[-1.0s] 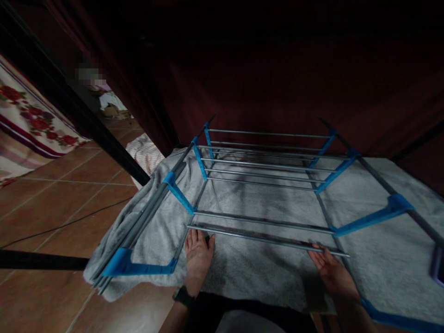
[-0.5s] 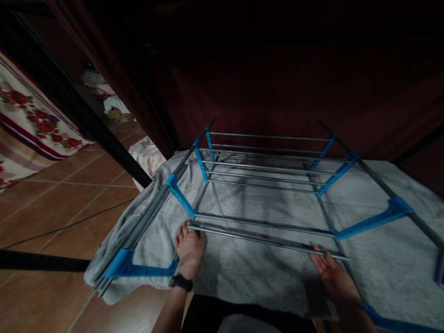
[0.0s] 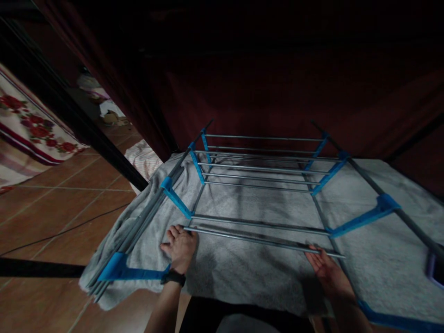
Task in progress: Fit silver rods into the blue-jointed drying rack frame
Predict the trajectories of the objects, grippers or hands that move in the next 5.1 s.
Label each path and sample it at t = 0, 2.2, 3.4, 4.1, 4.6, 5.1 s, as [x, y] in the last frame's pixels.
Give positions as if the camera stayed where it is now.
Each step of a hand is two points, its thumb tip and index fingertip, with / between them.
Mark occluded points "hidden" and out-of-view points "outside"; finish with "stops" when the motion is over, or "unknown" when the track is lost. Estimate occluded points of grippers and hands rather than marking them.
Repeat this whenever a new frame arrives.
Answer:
silver metal rod: hidden [257, 238] [256, 236] [261, 241] [264, 243] [265, 243]
left hand: [191, 228]/[180, 226] [184, 224]/[184, 219] [208, 232]/[207, 228] [229, 236]/[225, 237] [239, 239]/[233, 240] [239, 240]/[233, 239]

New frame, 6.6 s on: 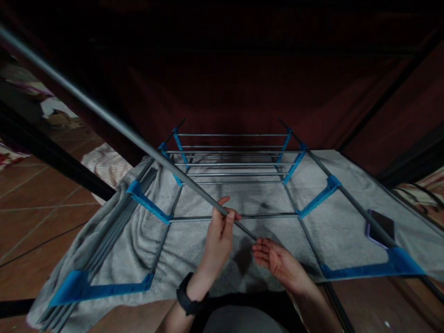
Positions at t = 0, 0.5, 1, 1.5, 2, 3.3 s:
silver metal rod: [198, 190] [247, 213] [237, 231] [238, 236] [248, 233] [242, 233]
left hand: [236, 213]/[230, 202] [224, 224]/[233, 217] [215, 241]/[228, 231] [214, 242]/[225, 235] [202, 242]/[213, 233] [182, 236]/[176, 233]
right hand: [264, 241]/[260, 241] [279, 236]/[278, 233] [283, 233]/[283, 230] [290, 229]/[289, 230] [296, 228]/[297, 231] [296, 228]/[298, 229]

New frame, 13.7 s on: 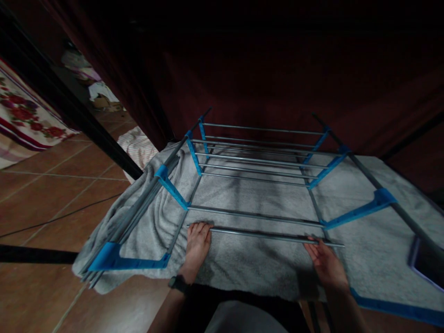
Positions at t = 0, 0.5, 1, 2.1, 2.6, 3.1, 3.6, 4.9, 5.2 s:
right hand: [315, 244]/[311, 241] [319, 240]/[317, 239] [319, 238]/[317, 238] [320, 236]/[321, 243] stops

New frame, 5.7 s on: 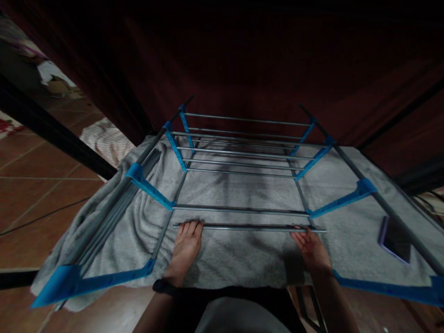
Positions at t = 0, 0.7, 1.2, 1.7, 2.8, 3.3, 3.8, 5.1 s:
left hand: [196, 232]/[204, 224] [195, 233]/[203, 224] [196, 232]/[203, 223] [195, 234]/[204, 224] [194, 237]/[207, 224] [197, 238]/[208, 226] [197, 239]/[208, 225] [192, 232]/[196, 227]

